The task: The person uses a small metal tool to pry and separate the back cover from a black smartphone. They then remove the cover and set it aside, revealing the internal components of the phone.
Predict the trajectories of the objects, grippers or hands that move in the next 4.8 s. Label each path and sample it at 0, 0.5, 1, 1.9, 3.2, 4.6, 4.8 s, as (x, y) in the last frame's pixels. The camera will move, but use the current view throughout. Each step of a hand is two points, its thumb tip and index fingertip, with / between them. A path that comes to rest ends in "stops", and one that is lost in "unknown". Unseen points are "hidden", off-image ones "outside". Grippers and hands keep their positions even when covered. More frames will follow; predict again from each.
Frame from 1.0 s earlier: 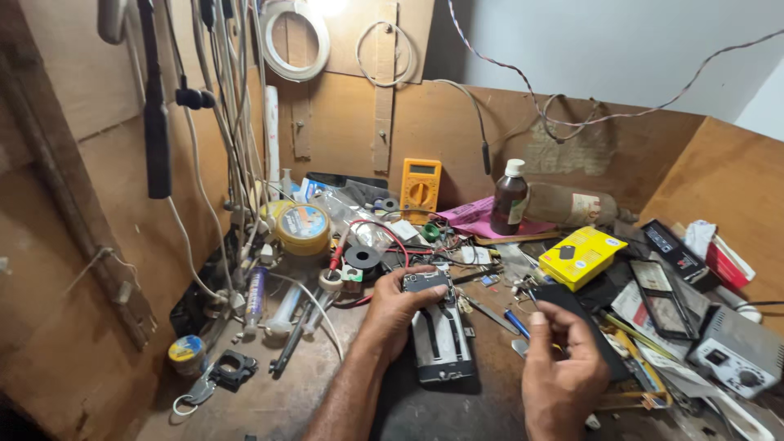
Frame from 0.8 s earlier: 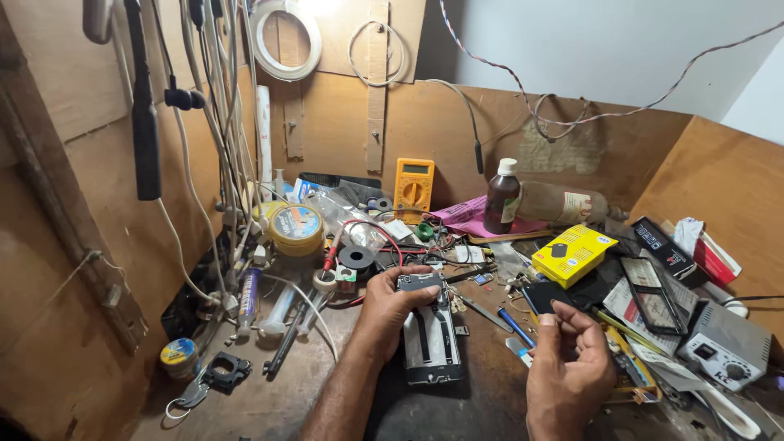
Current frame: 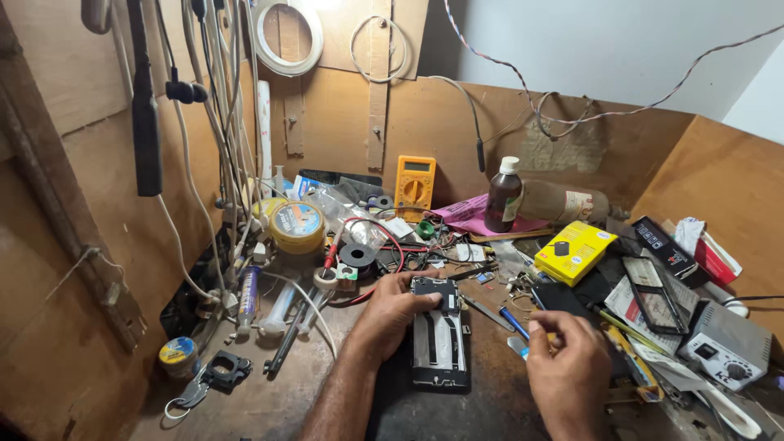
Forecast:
black smartphone with exposed internals: (439, 334) (440, 336) (439, 338) (418, 349) (413, 360) stops
blue pry tool: (514, 323) (516, 325) (524, 304) (535, 281) (515, 276) (476, 290) (475, 290)
left hand: (438, 299)/(442, 275) (438, 298)/(441, 277) (437, 300)/(441, 280) (415, 308)/(406, 280) (408, 312)/(404, 291) (412, 310)/(413, 295) (412, 309)/(411, 290)
right hand: (533, 324)/(538, 320) (527, 338)/(538, 334) (526, 322)/(540, 320) (524, 290)/(527, 294) (509, 286)/(501, 283) (470, 308)/(467, 299) (467, 300)/(473, 294)

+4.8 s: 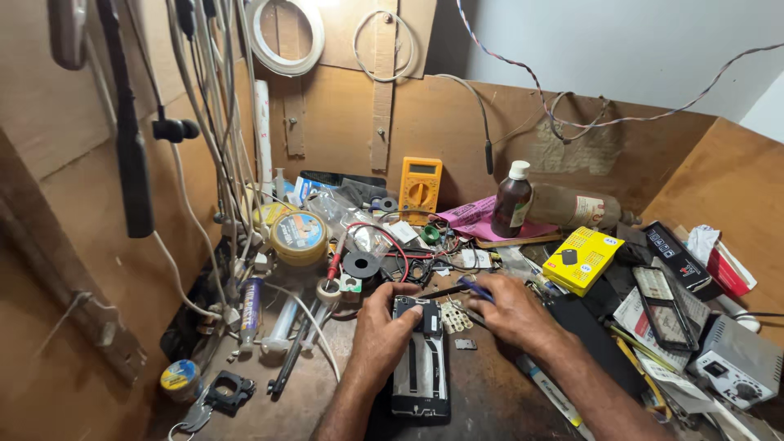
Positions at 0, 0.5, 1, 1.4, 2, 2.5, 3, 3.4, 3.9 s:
black smartphone with exposed internals: (419, 360) (427, 350) stops
blue pry tool: (479, 290) (477, 296) (471, 295) (470, 294) (472, 295) (463, 293) (461, 294) (460, 294) (470, 293)
left hand: (416, 311)/(414, 291) (428, 315)/(421, 293) stops
right hand: (471, 300)/(477, 293) (460, 307)/(462, 316) (453, 302)/(453, 306) (454, 305)/(452, 307) (454, 305)/(453, 307) (446, 305)/(444, 302) (445, 306)/(446, 304) (445, 308)/(446, 307) (451, 304)/(449, 307)

